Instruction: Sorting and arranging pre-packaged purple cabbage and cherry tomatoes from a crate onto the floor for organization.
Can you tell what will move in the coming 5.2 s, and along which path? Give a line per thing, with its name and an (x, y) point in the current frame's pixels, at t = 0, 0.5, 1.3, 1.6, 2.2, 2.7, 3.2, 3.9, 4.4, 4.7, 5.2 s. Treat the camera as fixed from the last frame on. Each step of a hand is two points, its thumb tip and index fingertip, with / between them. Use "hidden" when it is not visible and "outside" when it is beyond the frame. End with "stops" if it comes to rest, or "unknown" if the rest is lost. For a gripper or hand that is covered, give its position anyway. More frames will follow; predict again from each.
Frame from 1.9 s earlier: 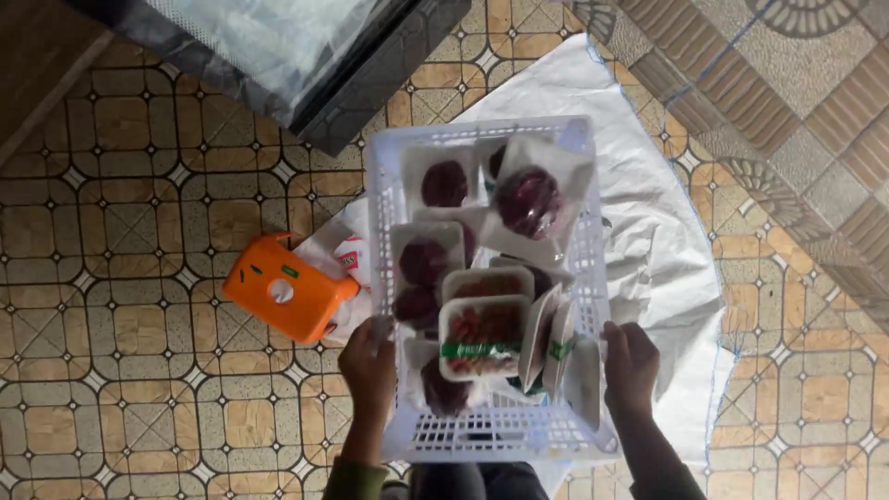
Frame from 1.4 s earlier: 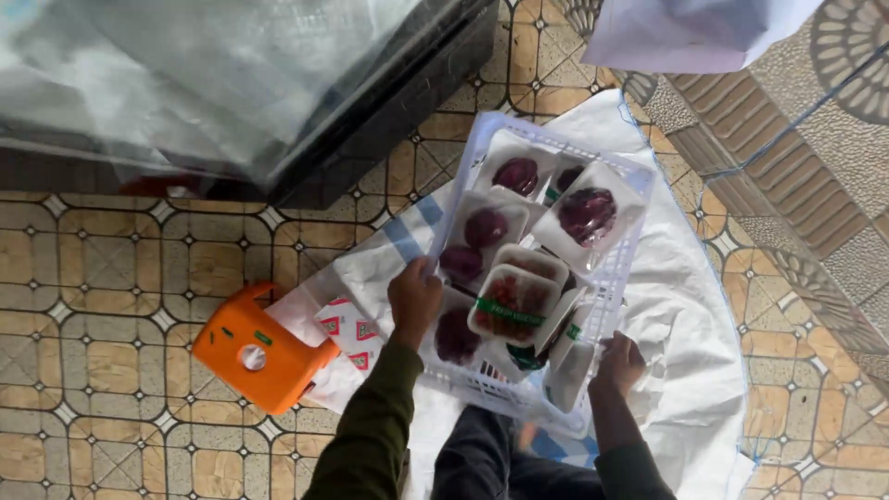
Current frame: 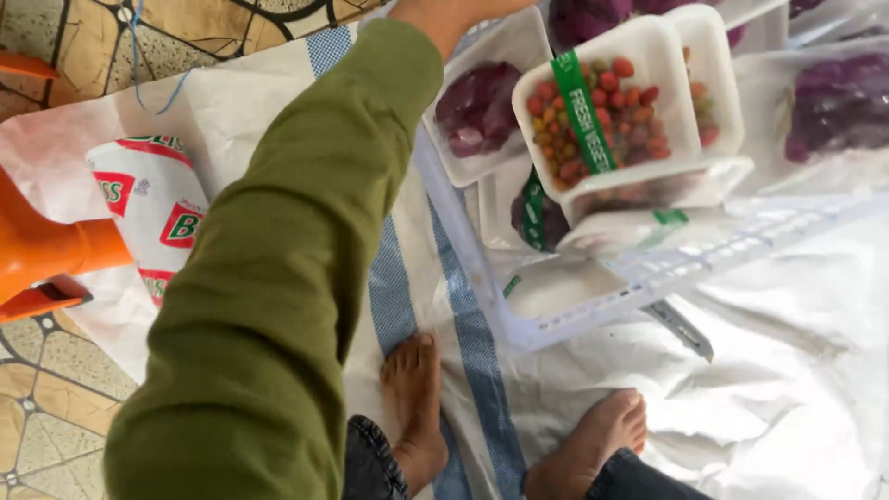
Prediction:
lavender plastic crate: (656, 159) (777, 152) (777, 152) (777, 152) outside outside outside stops
wrapped tray of dark purple cabbage: (833, 111) (833, 111) (833, 111) (833, 111) (833, 111) outside hidden (839, 371) (524, 297) (512, 236) (508, 228)
pair of green-banded cherry tomato trays: (653, 211) (653, 211) (653, 211) (653, 211) (653, 211) (653, 211) (653, 211) (653, 211) (653, 211) (653, 211) (580, 76)
right hand: (630, 324)/(611, 327) (640, 348)/(629, 336) unknown

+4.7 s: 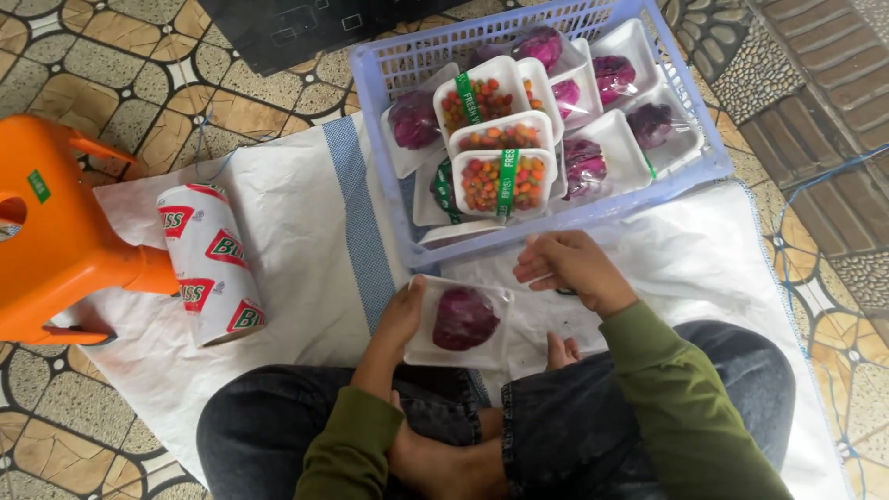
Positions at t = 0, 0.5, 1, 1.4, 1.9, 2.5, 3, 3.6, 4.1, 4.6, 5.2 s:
pair of green-banded cherry tomato trays: (503, 179) (487, 197) (639, 97) (596, 117) (572, 129) (462, 212) (298, 296) (315, 190) (299, 198) stops
pair of green-banded cherry tomato trays: (481, 103) (481, 103) (481, 103) (491, 125) (513, 88) (413, 161) (305, 227) (268, 176) (260, 175) stops
wrapped tray of purple cabbage: (415, 121) (415, 121) (415, 121) (415, 121) (415, 121) (415, 121) (415, 121) (415, 121) (421, 119) (418, 96) (559, 235)
left hand: (419, 274)/(418, 288) (423, 274)/(417, 283) (423, 241)/(406, 278) (478, 133)/(445, 145) (492, 93)/(491, 112) (409, 216)/(432, 153) (255, 319)/(280, 276) (291, 201)/(254, 186) (449, 153)/(423, 97) (436, 113)/(425, 71) (547, 305)/(579, 307)
right hand: (537, 230)/(527, 246) (495, 189)/(519, 155) (685, 97)/(639, 93) (637, 108)/(609, 103) (622, 114)/(592, 111) (511, 187)/(514, 155) (414, 301)/(410, 235) (474, 328)/(460, 305) (468, 325)/(458, 314) (474, 315)/(463, 303) (645, 211)/(569, 209)

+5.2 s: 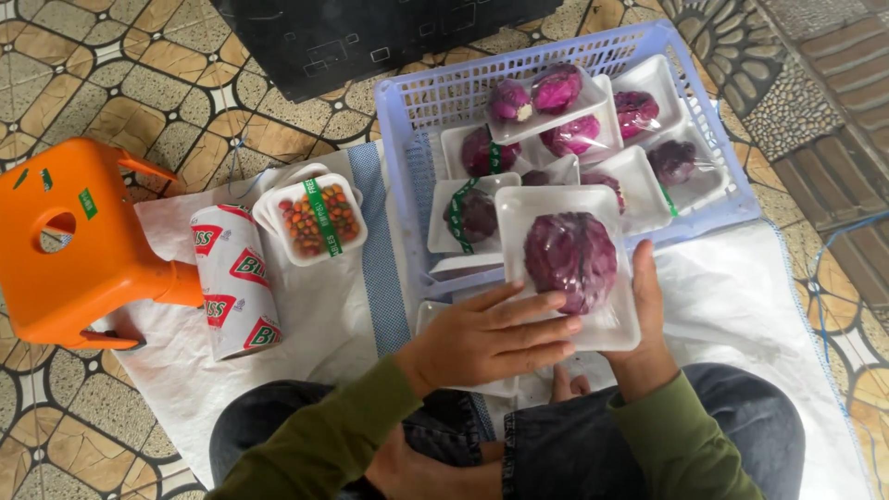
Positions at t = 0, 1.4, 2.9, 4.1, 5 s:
pair of green-banded cherry tomato trays: (318, 219) (318, 219) (329, 217) (289, 193) (313, 184)
wrapped tray of purple cabbage: (569, 264) (574, 331) (371, 285) stops
green-banded tray with one cabbage: (472, 215) (472, 215) (472, 215) (472, 215) (487, 152)
left hand: (551, 338)/(581, 344) (597, 409)/(506, 282) (350, 226)/(287, 225) (343, 154)/(299, 129) (514, 182)/(483, 122)
right hand: (661, 243)/(582, 238) (667, 334)/(585, 287) (511, 327)/(507, 312) (501, 343)/(495, 324) (546, 283)/(526, 271)

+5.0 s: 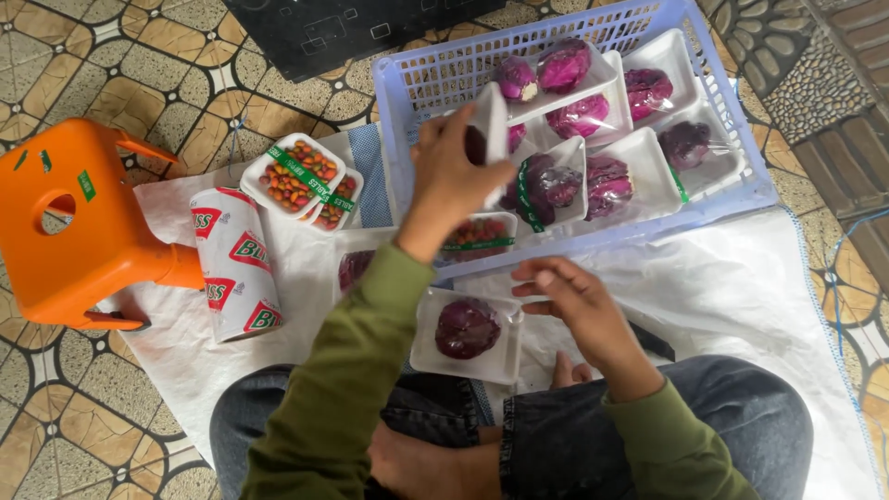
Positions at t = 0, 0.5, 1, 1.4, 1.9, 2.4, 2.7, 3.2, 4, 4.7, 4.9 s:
green-banded tray with one cabbage: (481, 142) (609, 253) (640, 310) (656, 363) (681, 282) (694, 269) (669, 274) (689, 274) (770, 304) (725, 302) (725, 302)
left hand: (509, 172)/(477, 110) (616, 355)/(638, 331) (585, 395)/(604, 370) (609, 427)/(610, 370) (621, 345)/(621, 338) (619, 331)/(601, 294) (655, 330)/(620, 221) (619, 268)/(599, 205) (746, 331)/(695, 266) (655, 239)/(660, 204) (589, 218)/(555, 145)
right hand: (542, 277)/(522, 265) (701, 257)/(645, 226) (755, 329)/(697, 225) (713, 451)/(669, 337) (749, 321)/(694, 238) (743, 263)/(705, 232) (726, 263)/(699, 238) (757, 266)/(710, 234) outside (806, 253)/(794, 230) (772, 248)/(766, 222)

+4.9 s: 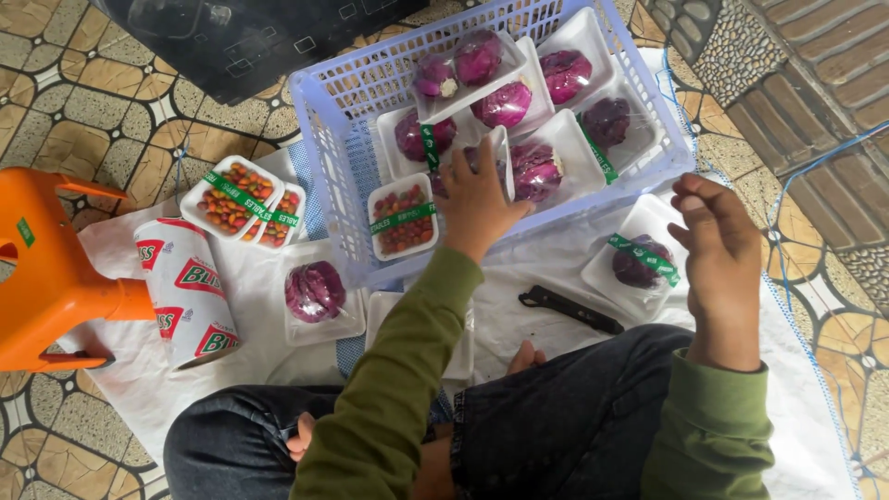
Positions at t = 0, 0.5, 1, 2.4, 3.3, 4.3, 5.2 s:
green-banded tray of several small cabbages: (476, 169) (473, 149) (605, 189) (712, 231) (654, 197) (669, 175) (459, 297)
left hand: (534, 201)/(490, 133) (484, 179)/(470, 130) (602, 249)/(645, 233) (617, 306)/(637, 322) (588, 284)/(615, 281) (595, 334)/(593, 286) (437, 299)/(440, 279)
right hand: (693, 208)/(686, 184) (630, 206)/(614, 185) (714, 190)/(636, 180) (721, 285)/(726, 196) (705, 260)/(678, 173) (730, 212)/(701, 168) (513, 332)/(489, 252)

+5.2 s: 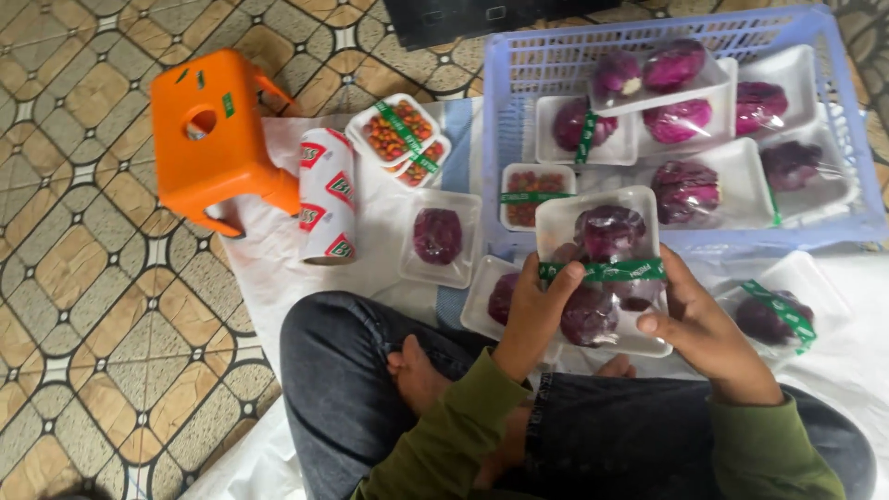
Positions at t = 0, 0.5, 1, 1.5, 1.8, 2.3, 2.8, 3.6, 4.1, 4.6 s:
green-banded tray of several small cabbages: (604, 271) (352, 196) (346, 207) (353, 232) (354, 233) (380, 232) stops
single green-banded cherry tomato tray: (536, 196) (536, 196) (536, 196) (536, 196) (536, 196) (536, 196) (551, 198) (391, 94) (397, 127) (383, 128)
left hand: (574, 269)/(570, 255) (340, 197)/(333, 193) (357, 206)/(314, 200) (367, 231)/(321, 219) (346, 219)/(317, 208) (597, 176)/(593, 145) (550, 202)/(537, 175) (349, 99)/(361, 109) (376, 111)/(341, 96) (609, 102)/(612, 125)
right hand: (638, 325)/(630, 244) (639, 314)/(617, 252) (639, 306)/(618, 251) (635, 306)/(613, 251) (675, 290)/(655, 238) (853, 244)/(837, 229) (846, 242)/(831, 230) (816, 256)/(799, 242) (790, 245)/(774, 233) (789, 240)/(772, 227)

